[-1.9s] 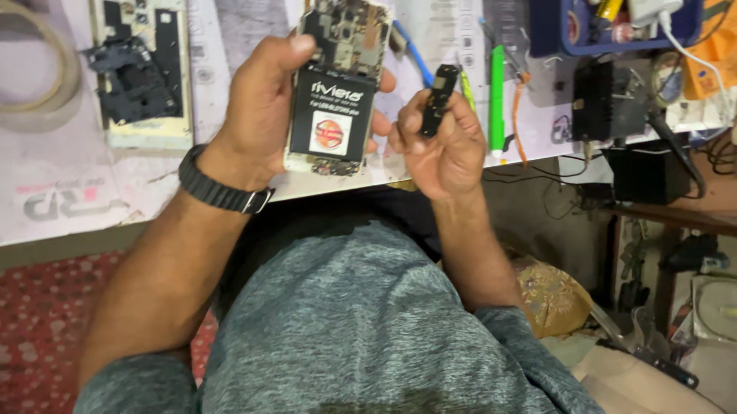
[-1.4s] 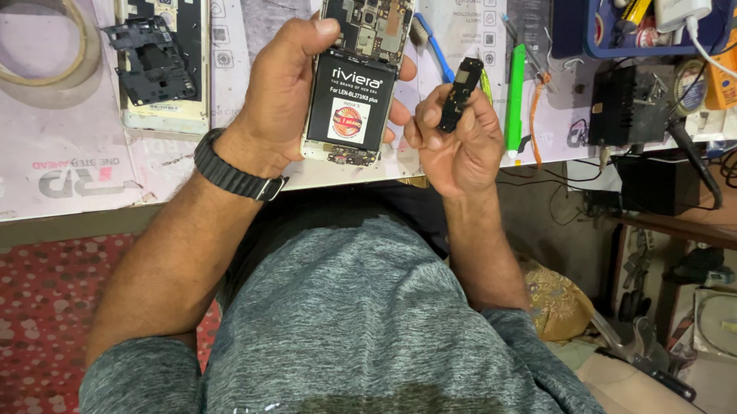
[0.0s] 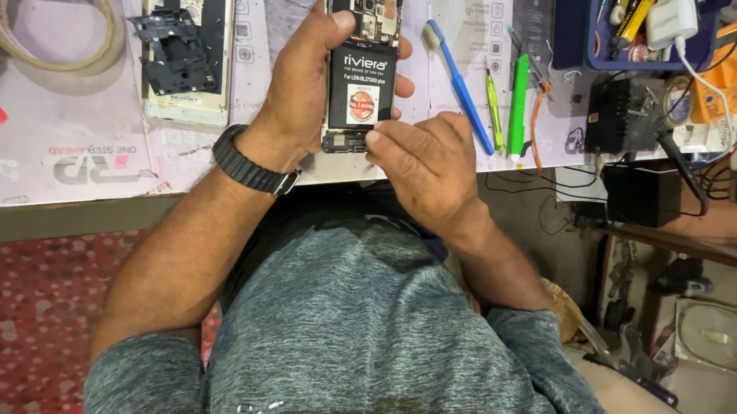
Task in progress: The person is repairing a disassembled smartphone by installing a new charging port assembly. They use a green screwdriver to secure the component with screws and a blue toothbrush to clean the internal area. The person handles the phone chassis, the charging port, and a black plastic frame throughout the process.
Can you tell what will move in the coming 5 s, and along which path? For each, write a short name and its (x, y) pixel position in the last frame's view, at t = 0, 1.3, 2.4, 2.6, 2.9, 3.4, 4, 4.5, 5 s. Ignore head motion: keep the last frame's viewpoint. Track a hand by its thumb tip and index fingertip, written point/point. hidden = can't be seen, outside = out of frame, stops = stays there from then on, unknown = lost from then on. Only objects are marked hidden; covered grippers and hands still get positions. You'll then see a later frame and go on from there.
small black charging port assembly: (346, 141) (438, 123) (457, 100) (457, 101) (457, 100) (459, 99) (457, 98) (454, 100) (450, 99)
left hand: (338, 18)/(384, 10) (341, 18)/(386, 10) (332, 19)/(399, 15) (334, 24)/(401, 21) (334, 26)/(400, 23) (334, 30)/(398, 26) (338, 28)/(400, 27) (337, 27)/(399, 23) (346, 32)/(397, 22)
right hand: (369, 157)/(371, 136) (462, 145)/(448, 124) (480, 124)/(457, 116) (480, 122)/(458, 116) (478, 123)/(458, 115) (480, 121)/(457, 113) (477, 121)/(457, 113) stops

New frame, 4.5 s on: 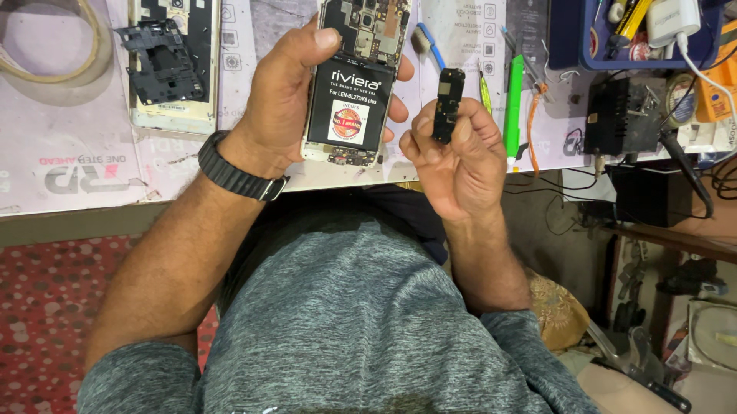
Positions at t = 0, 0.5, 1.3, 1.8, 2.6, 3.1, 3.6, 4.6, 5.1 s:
open smartphone chassis with battery: (355, 78) (357, 79) (357, 78) (358, 80) (364, 80) (370, 84) (369, 82) (355, 84) (356, 89)
small black charging port assembly: (447, 105) (443, 103) (444, 99) (445, 102) (400, 134) (410, 128) (408, 131) (422, 129) (420, 132)
left hand: (323, 34)/(389, 28) (333, 39)/(387, 26) (333, 36)/(390, 28) (334, 36)/(393, 31) (373, 92)/(394, 36) (391, 116)/(401, 54) (386, 122)/(400, 50) (351, 69)/(379, 46) (353, 73)/(382, 49)
right hand: (470, 127)/(449, 119) (465, 125)/(447, 117) (467, 121)/(449, 114) (467, 124)/(451, 115) (406, 143)/(442, 123) (411, 140)/(461, 104) (415, 145)/(469, 101) (439, 146)/(486, 104) (438, 148)/(482, 105)

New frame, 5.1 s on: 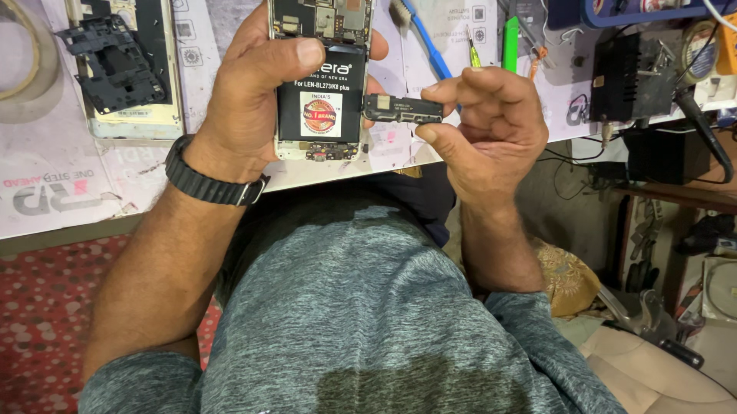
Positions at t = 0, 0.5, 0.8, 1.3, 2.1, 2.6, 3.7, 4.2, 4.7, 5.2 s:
open smartphone chassis with battery: (320, 67) (317, 67) (337, 71) (324, 54) (331, 61) (324, 60) (346, 46) (308, 21) (312, 15) (308, 24)
small black charging port assembly: (403, 109) (405, 111) (408, 110) (351, 133) (326, 133) (327, 130) (333, 117) (304, 98) (299, 85) (307, 95)
lime green precision screwdriver: (473, 54) (473, 54) (473, 54) (473, 54) (473, 54) (473, 54) (473, 54) (486, 35) (499, 16) (481, 35)
left hand: (313, 49)/(347, 15) (312, 48)/(347, 13) (331, 47)/(350, 29) (322, 17)/(299, 3) (305, 151)/(285, 121) (304, 142)/(298, 128) (304, 144)/(312, 121) (323, 148)/(303, 104) (330, 151)/(305, 92) (338, 167)/(312, 102)
right hand: (425, 125)/(471, 72) (426, 129)/(472, 75) (428, 130)/(476, 78) (373, 146)/(396, 109) (355, 145)/(357, 133) (354, 145)/(350, 133) (375, 127)/(367, 110) (436, 74)/(443, 50) (495, 39)/(510, 24) (455, 55)/(447, 24)

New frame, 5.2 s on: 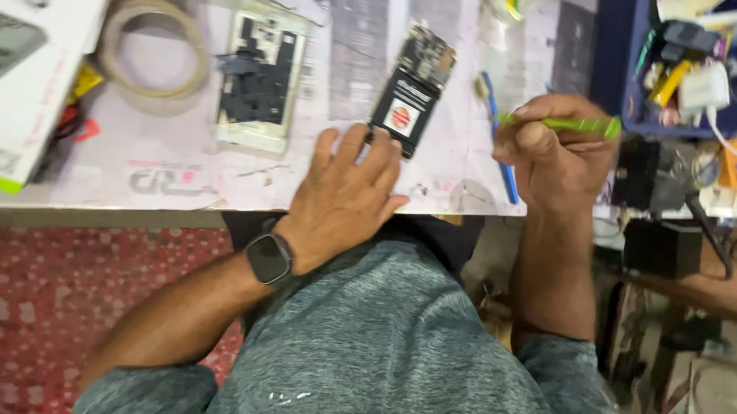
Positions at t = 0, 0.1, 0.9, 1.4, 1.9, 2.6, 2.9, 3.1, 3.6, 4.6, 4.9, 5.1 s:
lime green precision screwdriver: (555, 123) (520, 111) (316, 14) (316, 14) (406, 53) (453, 85) (456, 96) (465, 100) (462, 101) (457, 107) (455, 106) (451, 107)
left hand: (403, 202)/(396, 147) (402, 203)/(394, 152) (388, 199)/(362, 206) (389, 200)/(366, 203) (337, 120)/(324, 105) (377, 128)/(371, 118) (378, 125)/(372, 120) (377, 126)/(370, 120) (379, 127)/(370, 123) (378, 127)/(369, 125) (378, 127)/(368, 120) (370, 138)/(360, 108)
right hand: (529, 133)/(526, 111) (489, 122)/(489, 106) (310, 24)/outside (312, 33)/outside (391, 69)/outside (435, 95)/(506, 27) (432, 109)/(509, 46) (438, 111)/(523, 47) (435, 112)/(519, 51) (431, 117)/(510, 58) (430, 115)/(508, 59) (432, 115)/(504, 60)

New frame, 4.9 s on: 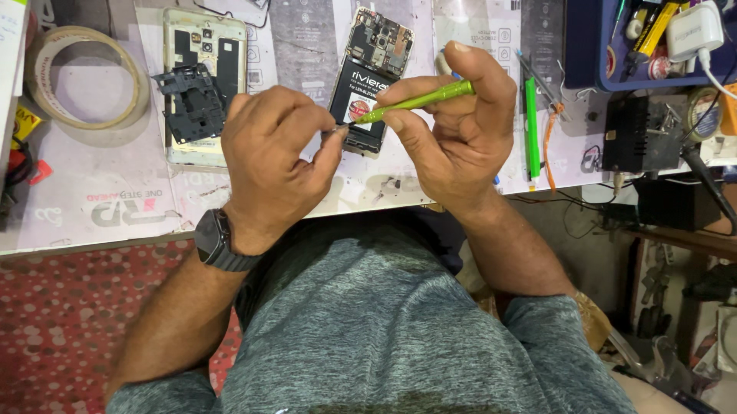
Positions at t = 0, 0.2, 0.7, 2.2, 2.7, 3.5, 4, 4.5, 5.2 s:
open smartphone chassis with battery: (370, 82) (370, 82) (354, 83) (350, 81) (356, 80) (382, 95) (375, 89) (366, 72) (363, 71)
small black charging port assembly: (362, 141) (362, 141) (343, 141) (332, 138) (330, 140) (335, 152) (335, 143) (347, 136) (336, 130)
lime green precision screwdriver: (412, 103) (411, 103) (387, 115) (341, 126) (315, 129) (332, 149) (341, 140) (334, 121) (325, 122)
left hand: (343, 130)/(329, 126) (339, 142)/(320, 113) (362, 208)/(340, 141) (360, 204)/(337, 146) (365, 202)/(340, 161) (363, 204)/(348, 165) (360, 203)/(353, 157) (361, 184)/(349, 142) (362, 178)/(345, 136)
right hand: (394, 113)/(461, 46) (397, 112)/(460, 46) (377, 126)/(412, 70) (341, 136)/(327, 91) (322, 147)/(309, 117) (342, 158)/(333, 126) (338, 139)/(329, 103) (344, 126)/(331, 90) (331, 127)/(321, 88)

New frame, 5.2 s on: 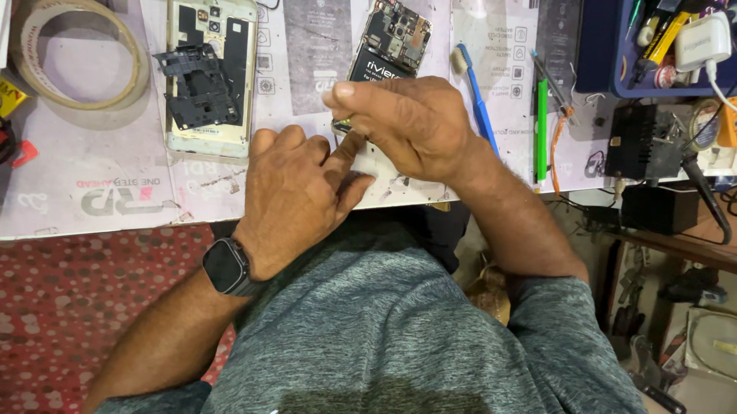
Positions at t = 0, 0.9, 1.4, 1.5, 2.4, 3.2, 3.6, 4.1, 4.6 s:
open smartphone chassis with battery: (383, 70) (381, 72) (381, 74) (379, 75) (304, 92) (242, 112) (240, 94) stops
small black charging port assembly: (347, 128) (342, 124) (343, 126) (342, 122) (345, 132) (342, 131) (341, 134) (341, 137) (341, 142)
lime green precision screwdriver: (344, 121) (349, 114) (351, 110) (352, 109) (350, 117) (329, 116) (265, 57) (231, 42) (339, 78)
left hand: (371, 178)/(356, 134) (370, 181)/(355, 138) (370, 180)/(358, 139) (370, 180)/(356, 141) (370, 186)/(353, 134) (363, 185)/(347, 132) (362, 184)/(339, 150) (350, 187)/(325, 174) (293, 153)/(271, 137)
right hand: (348, 125)/(346, 86) (343, 123)/(347, 80) (338, 121)/(339, 80) (340, 123)/(342, 78) (345, 119)/(341, 79) (327, 112)/(305, 75) (260, 60)/outside (222, 46)/outside (335, 77)/(351, 2)

